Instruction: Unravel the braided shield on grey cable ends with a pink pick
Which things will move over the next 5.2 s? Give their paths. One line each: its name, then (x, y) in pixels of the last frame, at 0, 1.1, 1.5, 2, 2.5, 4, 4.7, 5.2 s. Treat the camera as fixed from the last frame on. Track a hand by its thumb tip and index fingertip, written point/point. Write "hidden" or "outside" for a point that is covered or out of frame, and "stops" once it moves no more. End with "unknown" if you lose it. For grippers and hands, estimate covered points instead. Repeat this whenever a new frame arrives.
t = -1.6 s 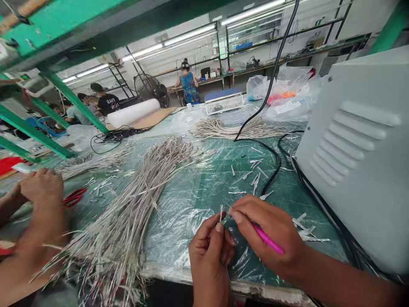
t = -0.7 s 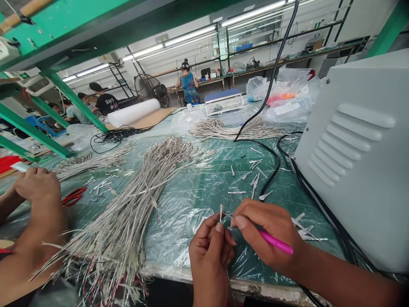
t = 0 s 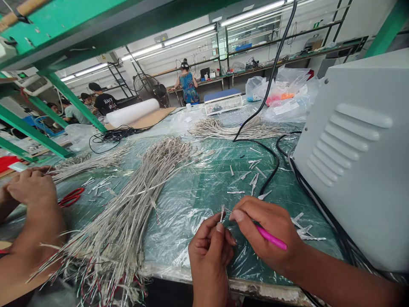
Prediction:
pink pick: (259, 229) (264, 235) (263, 233) (262, 218) (261, 234) (259, 230) (261, 237) (256, 236)
right hand: (237, 212)/(238, 230) (238, 218)/(237, 237) (239, 217)/(236, 235) (241, 203)/(238, 215) (237, 218)/(235, 234) (236, 214)/(238, 234) (237, 224)/(234, 240) (233, 222)/(236, 241)

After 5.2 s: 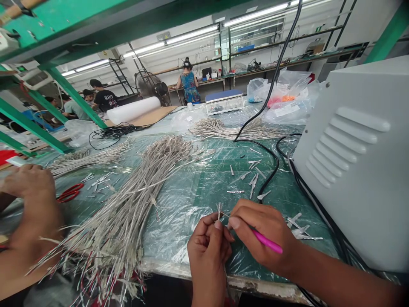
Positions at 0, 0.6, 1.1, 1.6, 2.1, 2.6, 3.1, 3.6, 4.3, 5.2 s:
pink pick: (256, 234) (262, 228) (257, 234) (256, 230) (263, 230) (258, 232) (266, 233) (257, 231) (258, 234) (261, 231)
right hand: (233, 220)/(236, 238) (239, 210)/(240, 228) (235, 221)/(235, 241) (234, 217)/(237, 238) (238, 212)/(237, 229) (235, 218)/(233, 236) (241, 219)/(238, 237) (235, 218)/(235, 237) (236, 220)/(233, 240) (237, 216)/(236, 235)

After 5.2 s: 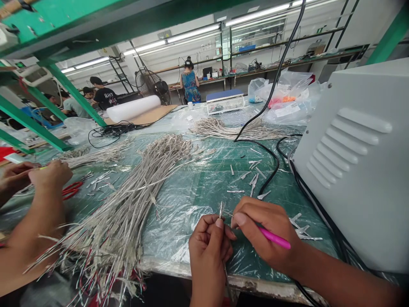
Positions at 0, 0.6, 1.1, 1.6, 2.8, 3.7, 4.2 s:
pink pick: (262, 230) (260, 233) (259, 222) (257, 226) (265, 225) (271, 220) (266, 233)
left hand: (221, 217)/(223, 224) (220, 216)/(222, 224) (225, 217)/(227, 223) (226, 215)/(228, 223) (227, 217)/(224, 215) (227, 222)/(225, 213) (224, 221)/(227, 219)
right hand: (238, 216)/(237, 235) (236, 217)/(236, 238) (238, 207)/(242, 228) (236, 214)/(237, 231) (241, 209)/(243, 232) (247, 203)/(245, 224) (241, 217)/(244, 239)

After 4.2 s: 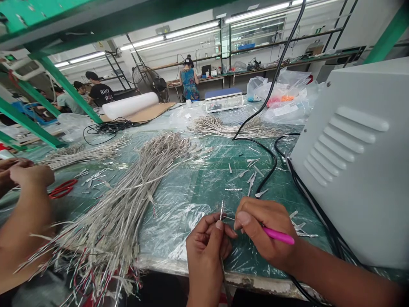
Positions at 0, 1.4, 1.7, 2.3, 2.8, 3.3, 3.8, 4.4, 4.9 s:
pink pick: (264, 230) (269, 228) (261, 227) (257, 233) (255, 209) (259, 229) (256, 232) (264, 234) (258, 232)
left hand: (222, 219)/(224, 217) (222, 215)/(222, 219) (221, 215)/(221, 219) (223, 215)/(221, 225) stops
right hand: (239, 214)/(242, 237) (244, 211)/(242, 230) (237, 213)/(238, 235) (234, 219)/(237, 237) (238, 197)/(241, 213) (235, 217)/(236, 237) (234, 219)/(236, 240) (237, 219)/(238, 238) (234, 220)/(235, 241)

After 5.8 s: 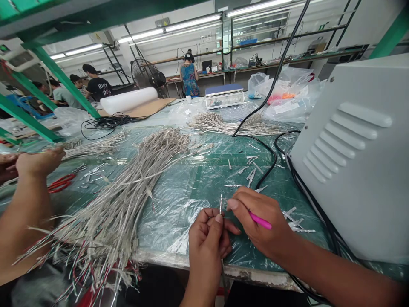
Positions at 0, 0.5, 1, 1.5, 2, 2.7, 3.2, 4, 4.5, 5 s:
pink pick: (251, 215) (264, 220) (258, 219) (257, 220) (260, 214) (260, 221) (261, 219) (257, 220) stops
grey shielded cable: (220, 215) (218, 216) (218, 216) (219, 216) (225, 214) (215, 224) stops
left hand: (221, 211)/(222, 220) (220, 212)/(220, 218) (220, 212)/(221, 219) (219, 212)/(221, 217) (227, 210)/(228, 216) (212, 208)/(214, 217) (214, 204)/(215, 208) (219, 211)/(223, 216) stops
right hand: (230, 202)/(240, 222) (241, 205)/(240, 228) (234, 207)/(238, 231) (235, 207)/(234, 229) (236, 204)/(229, 217) (236, 209)/(236, 226) (238, 207)/(242, 228) (235, 208)/(240, 232) (234, 206)/(240, 231) (233, 207)/(236, 230)

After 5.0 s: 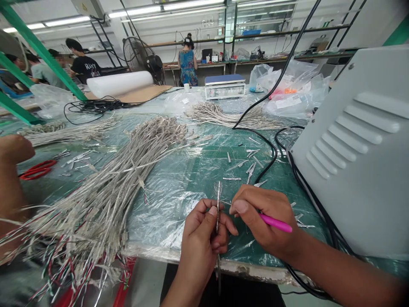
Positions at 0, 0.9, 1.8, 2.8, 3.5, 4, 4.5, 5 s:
pink pick: (261, 217) (261, 201) (265, 218) (265, 220) (261, 213) (263, 221) stops
right hand: (236, 201)/(239, 225) (239, 187)/(237, 203) (239, 204)/(242, 226) (238, 207)/(242, 231) (236, 196)/(236, 214) (239, 209)/(244, 236) stops

